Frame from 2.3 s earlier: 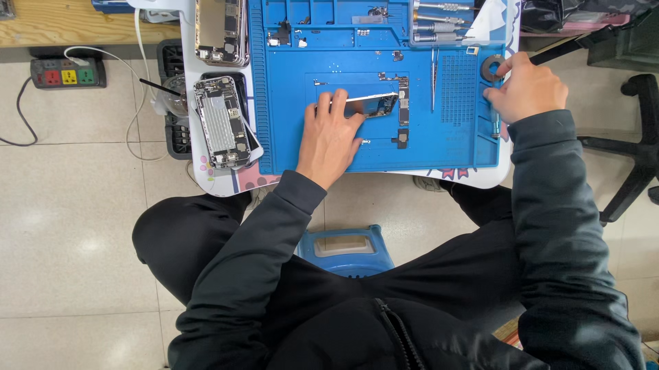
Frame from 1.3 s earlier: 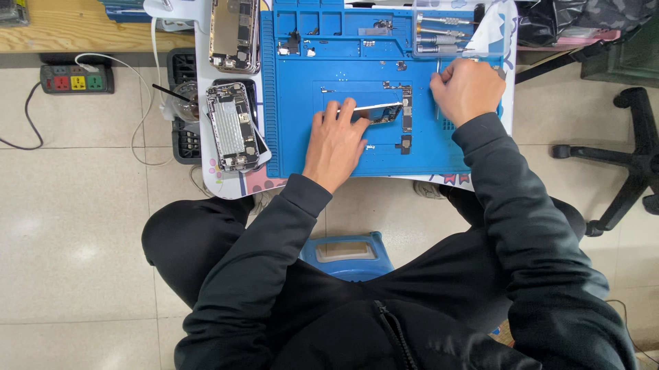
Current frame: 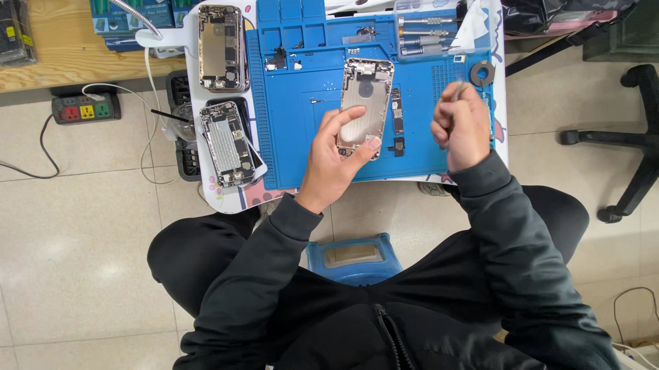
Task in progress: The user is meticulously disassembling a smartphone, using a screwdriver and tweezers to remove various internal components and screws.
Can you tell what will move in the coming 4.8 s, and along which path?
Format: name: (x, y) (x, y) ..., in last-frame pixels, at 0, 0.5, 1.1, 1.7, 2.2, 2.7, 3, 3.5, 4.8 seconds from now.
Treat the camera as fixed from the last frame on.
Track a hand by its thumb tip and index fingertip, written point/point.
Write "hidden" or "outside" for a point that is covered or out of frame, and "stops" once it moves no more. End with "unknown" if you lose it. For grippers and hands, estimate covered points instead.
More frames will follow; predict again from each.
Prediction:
silver phone rear housing: (364, 108) (385, 123) (370, 152) (372, 155) stops
curved metal tweezers: (457, 92) (433, 119) (404, 122) (386, 139) (390, 136) (391, 134) stops
dark flex cable bracket: (369, 75) (388, 93) (366, 124) (367, 127) (369, 128) (369, 127) (369, 127) (368, 128) (375, 123)
left hand: (379, 142)/(364, 111) (396, 161)/(387, 126) (359, 136)/(350, 104) (356, 137)/(355, 107) (360, 140)/(359, 110) (360, 140)/(358, 112) stops
right hand: (444, 103)/(445, 97) (405, 111)/(403, 127) (412, 121)/(406, 121) (385, 138)/(384, 136) (387, 135)/(381, 130) (387, 135)/(383, 132) (388, 134)/(384, 131) (387, 135)/(383, 130) (391, 129)/(384, 128)

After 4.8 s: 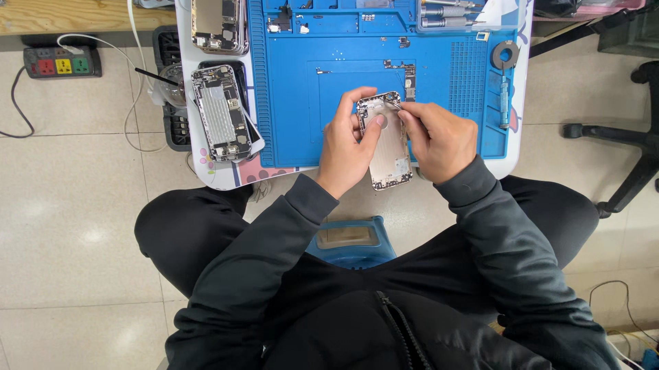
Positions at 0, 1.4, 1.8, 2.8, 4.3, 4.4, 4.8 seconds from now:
curved metal tweezers: (407, 112) (409, 112) (411, 118) (409, 119) (407, 124) stops
dark flex cable bracket: (389, 103) (391, 98) (386, 103) (382, 107) (382, 114) stops
right hand: (406, 110)/(399, 108) (409, 107)/(400, 105) (401, 111)/(397, 106) (398, 116)/(397, 108) stops

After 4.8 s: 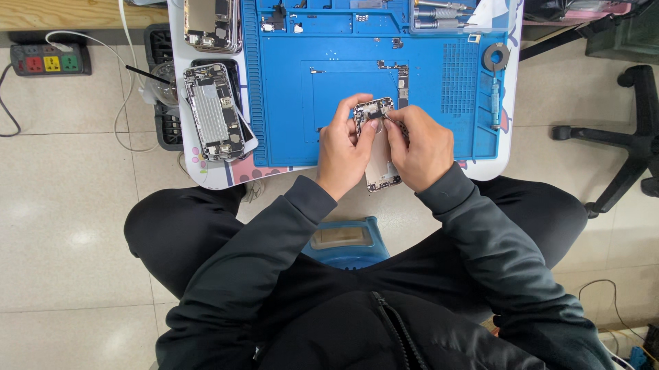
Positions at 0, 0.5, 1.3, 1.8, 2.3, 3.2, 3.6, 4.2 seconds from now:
right hand: (390, 120)/(390, 120) (387, 124)/(387, 123) (394, 114)/(391, 106) (396, 115)/(392, 106) (397, 114)/(392, 105) (391, 117)/(388, 110) (390, 116)/(388, 105) (391, 116)/(384, 105)

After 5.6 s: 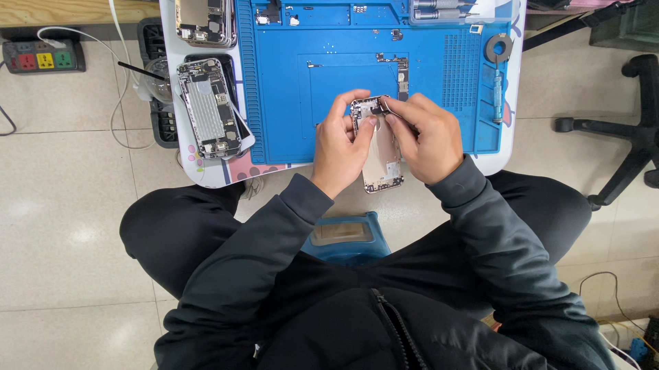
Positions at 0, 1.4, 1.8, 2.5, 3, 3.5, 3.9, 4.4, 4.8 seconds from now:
curved metal tweezers: (402, 119) (402, 119) (404, 119) (401, 120) (409, 114) (414, 110) (412, 105) (412, 112) (413, 117)
dark flex cable bracket: (378, 108) (379, 107) (380, 106) (386, 104) (390, 101) (397, 96) (406, 89) (395, 99) (390, 104)
left hand: (366, 120)/(364, 95) (366, 122)/(365, 96) (366, 121)/(365, 95) (369, 119)/(367, 92) (368, 118)/(365, 93) (366, 117)/(363, 91) (364, 114)/(360, 87) (379, 110)/(385, 93) (375, 106)/(382, 100)
right hand: (394, 113)/(384, 101) (393, 114)/(384, 100) (394, 113)/(384, 99) (391, 113)/(387, 102) (398, 108)/(391, 97) (403, 103)/(396, 91) (410, 104)/(400, 98) (400, 110)/(390, 104) (398, 113)/(388, 104)

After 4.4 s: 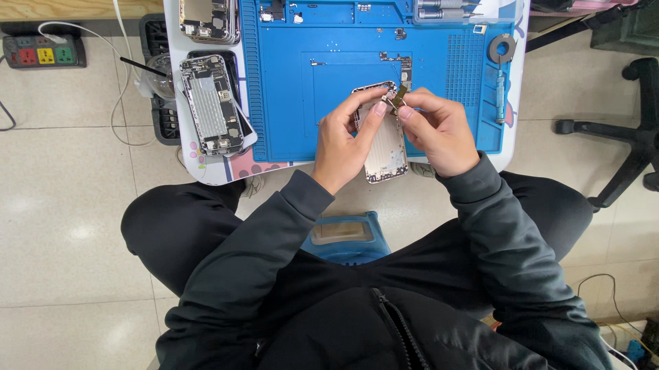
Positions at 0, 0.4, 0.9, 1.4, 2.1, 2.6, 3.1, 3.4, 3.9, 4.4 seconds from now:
silver phone rear housing: (380, 133) (380, 132) (369, 120) (387, 96) (389, 96) (389, 98) (387, 99) (377, 104) (354, 119) (347, 120)
curved metal tweezers: (414, 111) (415, 115) (413, 113) (435, 97) (438, 100) (437, 101) (435, 103) (425, 106) (412, 96) (394, 107)
dark flex cable bracket: (397, 98) (392, 102) (375, 84) (328, 36) (269, 39) (263, 36) (262, 39) stops
left hand: (381, 108)/(388, 91) (377, 104)/(385, 98) (363, 92)/(368, 86) (314, 47)/(320, 47) (262, 45)/(258, 55) (258, 42)/(246, 59) (259, 34)/(254, 43) (355, 75)/(355, 65) (354, 99)/(365, 78) (344, 97)/(358, 83)
right hand: (402, 108)/(392, 103) (400, 111)/(390, 103) (384, 122)/(388, 118) (405, 101)/(406, 102) (408, 100)/(408, 103) (407, 101)/(407, 104) (405, 103)/(406, 106) (393, 105)/(396, 109) (404, 98)/(410, 85) (385, 106)/(380, 93)

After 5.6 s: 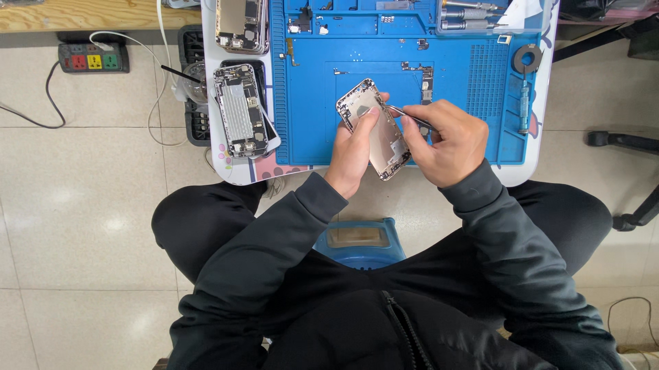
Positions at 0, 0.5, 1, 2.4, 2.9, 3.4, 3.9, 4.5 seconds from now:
silver phone rear housing: (375, 129) (373, 129) (368, 133) (366, 137) (364, 136) (357, 129) (360, 122) (363, 124)
curved metal tweezers: (414, 119) (411, 117) (386, 133) (327, 38) (315, 40) (409, 67) (396, 109) (394, 110)
tiny metal clip: hidden (384, 106) (366, 121) (309, 38) (298, 40) hidden hidden hidden
left hand: (374, 106)/(385, 93) (372, 108)/(382, 93) (374, 111)/(387, 100) (372, 120)/(385, 112) (372, 109)/(386, 118) (339, 89)/(379, 95) (317, 89)/(373, 85) (323, 92)/(376, 88)
right hand: (406, 114)/(402, 108) (407, 112)/(402, 109) (419, 130)/(397, 137) (333, 38)/(331, 38) (320, 39)/(319, 35) (399, 66)/(400, 52) (389, 104)/(384, 98) (389, 102)/(382, 96)

